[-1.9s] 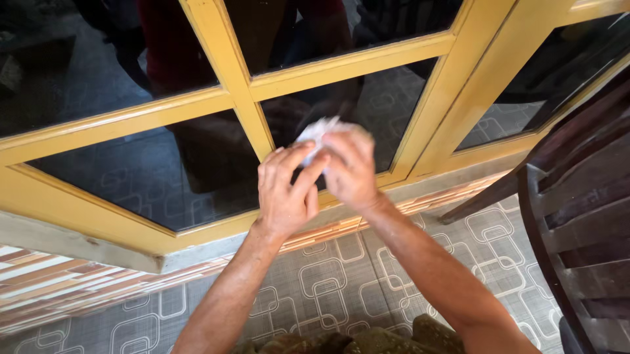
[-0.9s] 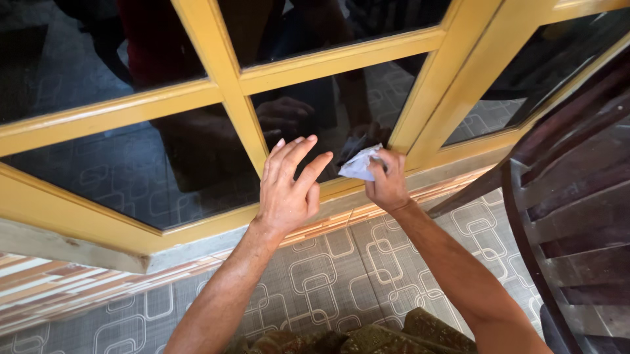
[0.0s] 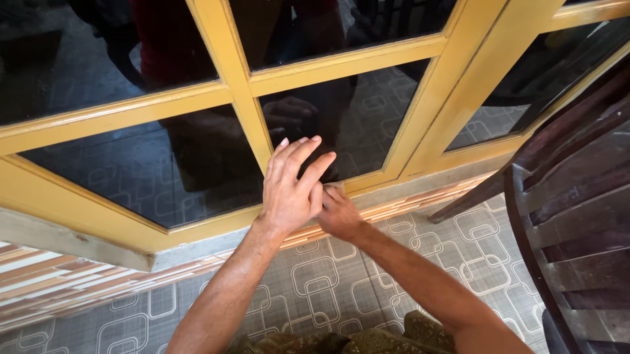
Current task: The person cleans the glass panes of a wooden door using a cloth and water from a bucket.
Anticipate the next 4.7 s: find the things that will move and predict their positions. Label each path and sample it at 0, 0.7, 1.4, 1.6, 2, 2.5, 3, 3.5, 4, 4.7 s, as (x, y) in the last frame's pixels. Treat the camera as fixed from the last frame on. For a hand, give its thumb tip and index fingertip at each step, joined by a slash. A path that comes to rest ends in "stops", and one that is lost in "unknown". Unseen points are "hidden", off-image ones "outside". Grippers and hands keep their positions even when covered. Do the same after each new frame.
white cleaning cloth: (358, 173) (381, 134) (284, 117) (315, 110) (397, 89) (372, 150) (345, 184) (372, 107) (337, 160) (265, 115)
left hand: (313, 177)/(331, 155) (310, 176)/(329, 154) (287, 167)/(299, 145) (290, 168)/(306, 145) (305, 174)/(323, 150) (305, 177)/(322, 152) (301, 176)/(318, 152) (279, 176)/(295, 151) (272, 173)/(287, 149) (242, 170)/(249, 145)
right hand: (318, 211)/(312, 202) (381, 146)/(387, 131) (280, 155)/(279, 131) (313, 136)/(309, 121) (382, 117)/(398, 81) (370, 161)/(372, 146) (356, 193)/(351, 181) (369, 130)/(377, 103) (345, 169)/(337, 162) (265, 134)/(260, 121)

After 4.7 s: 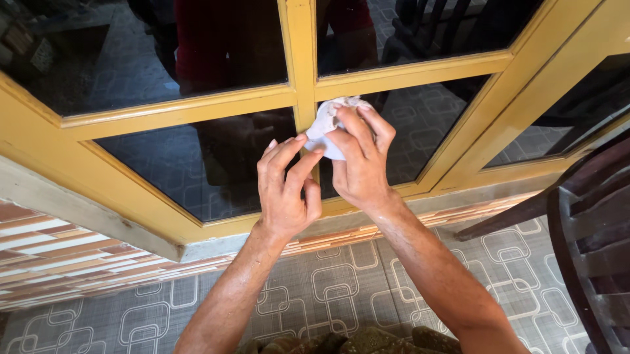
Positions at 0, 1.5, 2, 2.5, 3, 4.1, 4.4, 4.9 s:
white cleaning cloth: (333, 123) (435, 110) (360, 177) (400, 176) (412, 159) (339, 197) (337, 193) (371, 109)
left hand: (304, 174)/(318, 151) (319, 177)/(339, 158) (323, 175)/(343, 157) (332, 180)/(355, 161) (332, 181)/(354, 163) (320, 180)/(340, 161) (320, 180)/(340, 161) (303, 176)/(322, 155)
right hand: (329, 141)/(329, 129) (409, 142)/(438, 111) (341, 196)/(327, 192) (409, 183)/(400, 180) (416, 164)/(415, 159) (335, 209)/(332, 203) (333, 209)/(328, 204) (374, 128)/(370, 109)

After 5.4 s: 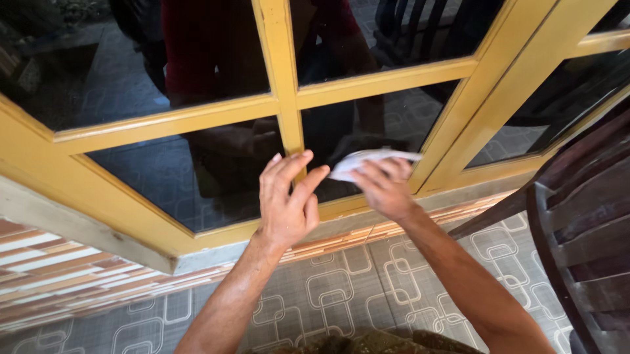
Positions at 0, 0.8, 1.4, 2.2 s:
white cleaning cloth: (368, 162) (372, 200) (424, 185) hidden
left hand: (306, 189)/(323, 169) (353, 194)/(370, 175) (437, 192)/(421, 133) unknown
right hand: (365, 177)/(353, 170) (380, 203)/(367, 199) (431, 176)/(418, 158) unknown

